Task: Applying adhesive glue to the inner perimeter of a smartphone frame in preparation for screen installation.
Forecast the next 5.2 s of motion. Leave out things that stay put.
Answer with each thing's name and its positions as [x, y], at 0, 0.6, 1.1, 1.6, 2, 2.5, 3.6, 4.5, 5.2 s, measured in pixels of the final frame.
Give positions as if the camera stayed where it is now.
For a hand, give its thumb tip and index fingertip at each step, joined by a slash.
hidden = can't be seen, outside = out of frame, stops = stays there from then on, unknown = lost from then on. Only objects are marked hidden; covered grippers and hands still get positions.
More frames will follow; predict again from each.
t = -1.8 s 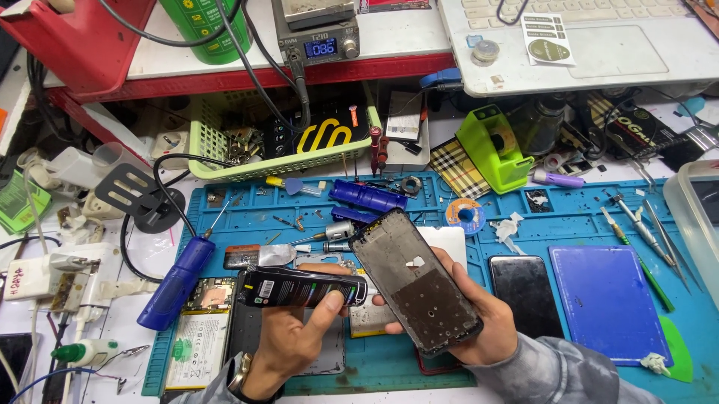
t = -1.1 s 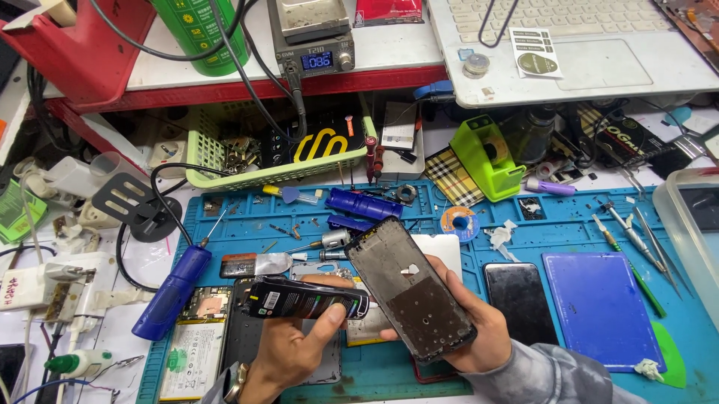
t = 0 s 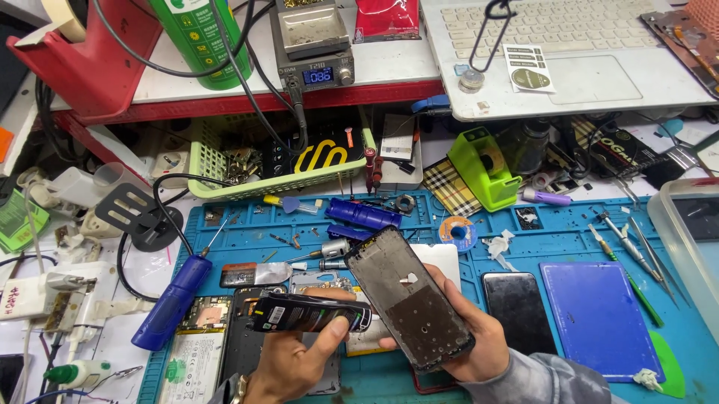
black glue tube: [312, 313] [319, 317] [310, 315] [312, 315] [306, 312] [300, 308] [299, 307] [292, 303] [291, 303]
left hand: [342, 318]/[351, 302] [346, 324]/[355, 307] [338, 320]/[348, 300] [341, 318]/[350, 301] [335, 316]/[343, 297] [330, 310]/[336, 291] [327, 310]/[331, 286] [322, 303]/[327, 284] [321, 305]/[327, 283]

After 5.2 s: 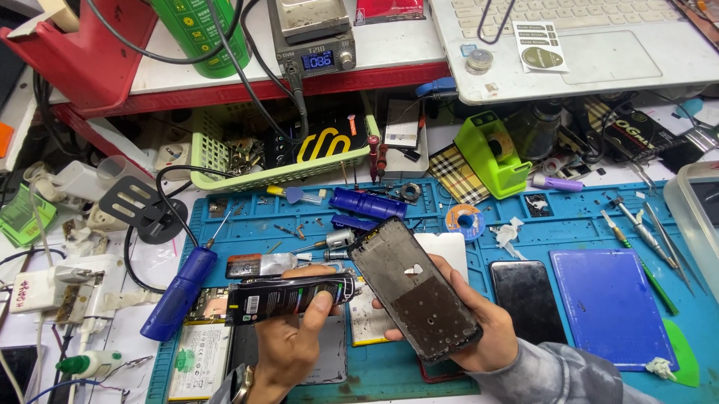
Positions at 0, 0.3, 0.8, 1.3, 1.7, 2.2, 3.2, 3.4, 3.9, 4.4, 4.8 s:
black glue tube: [294, 295] [291, 295] [296, 295] [286, 292] [284, 297] [327, 331] [348, 348] [347, 347] [348, 349] [345, 348] [343, 345]
left hand: [325, 297]/[331, 274] [322, 292]/[328, 274] [327, 296]/[332, 276] [319, 289]/[322, 267] [319, 294]/[321, 268] [359, 330]/[364, 310] [382, 348]/[394, 329] [381, 347]/[393, 330] [382, 349]/[393, 329] [379, 347]/[390, 327] [378, 344]/[388, 320]
right hand: [455, 271]/[408, 252] [454, 272]/[407, 252] [454, 272]/[408, 252] [454, 272]/[407, 252] [456, 270]/[408, 250] [462, 270]/[418, 250] stops

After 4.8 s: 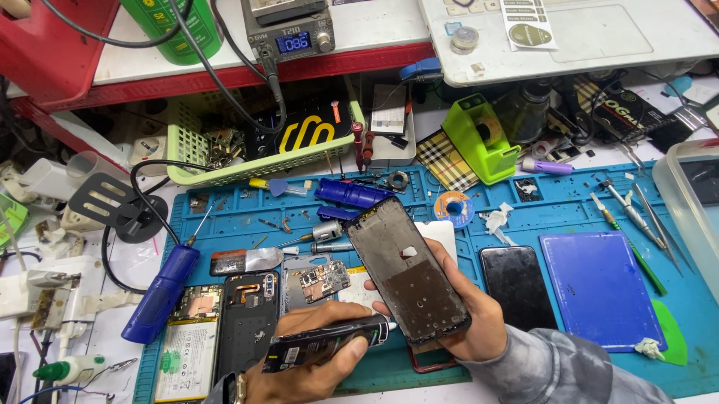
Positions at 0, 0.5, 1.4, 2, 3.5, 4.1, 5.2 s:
black glue tube: [328, 341] [329, 342] [324, 340] [320, 335] [315, 329] [313, 327] [306, 322]
left hand: [363, 339]/[374, 313] [364, 340]/[373, 316] [358, 334]/[365, 309] [355, 330]/[360, 304] [348, 321]/[352, 296] [345, 319]/[350, 294] [338, 311]/[340, 285]

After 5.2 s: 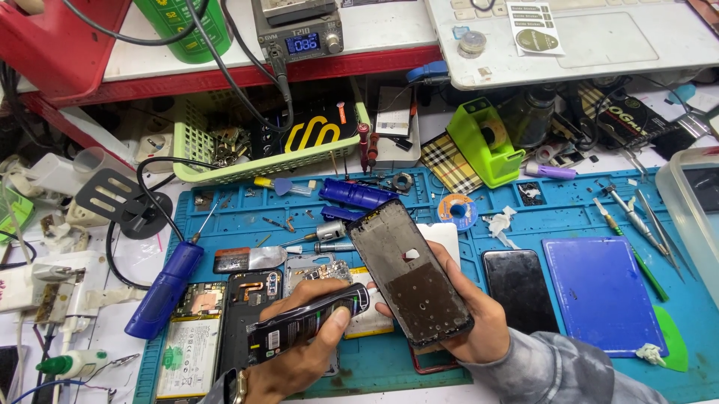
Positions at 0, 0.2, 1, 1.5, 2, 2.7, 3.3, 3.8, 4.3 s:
black glue tube: [310, 321] [307, 320] [330, 341] [347, 350] [352, 350] [353, 351] [353, 351] [350, 351] [345, 350]
left hand: [343, 311]/[344, 284] [339, 312]/[341, 285] [366, 343]/[373, 323] [381, 354]/[395, 331] stops

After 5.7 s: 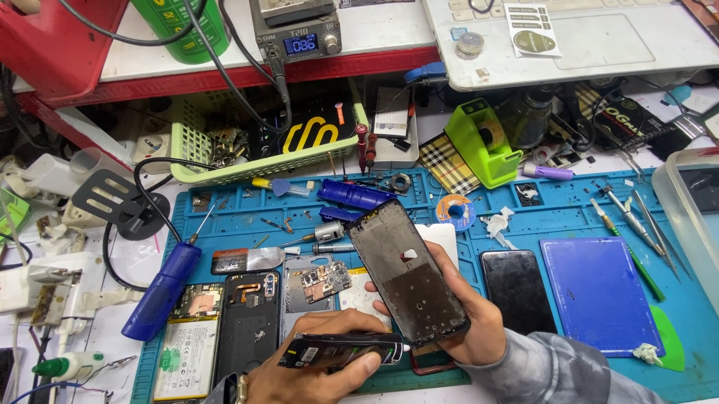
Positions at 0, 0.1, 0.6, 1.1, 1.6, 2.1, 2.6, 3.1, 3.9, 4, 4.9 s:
black glue tube: [343, 350] [341, 350] [342, 350] [340, 349] [338, 347] [336, 346] [283, 299] [260, 269] [263, 264] [266, 265] [363, 318]
black and grey smartphone frame: [407, 273] [407, 273] [407, 273] [407, 273] [407, 272] [406, 272] [409, 271] [406, 278] [374, 313] [370, 316] [382, 358]
left hand: [377, 354]/[392, 336] [375, 356]/[390, 335] [378, 354]/[391, 335] [376, 352]/[390, 333] [373, 347]/[386, 329] [374, 345]/[385, 328] [315, 295]/[322, 277] [269, 264]/[310, 270] [211, 253]/[286, 244] [218, 251]/[287, 238] [347, 327]/[359, 301]
right hand: [446, 266]/[408, 242] [446, 266]/[408, 242] [446, 266]/[408, 242] [446, 266]/[407, 243] [445, 265]/[409, 242] [447, 265]/[407, 242] [450, 259]/[407, 241] [450, 256]/[397, 236] [408, 282]/[367, 276] [403, 294]/[367, 281] [392, 337]/[385, 293]

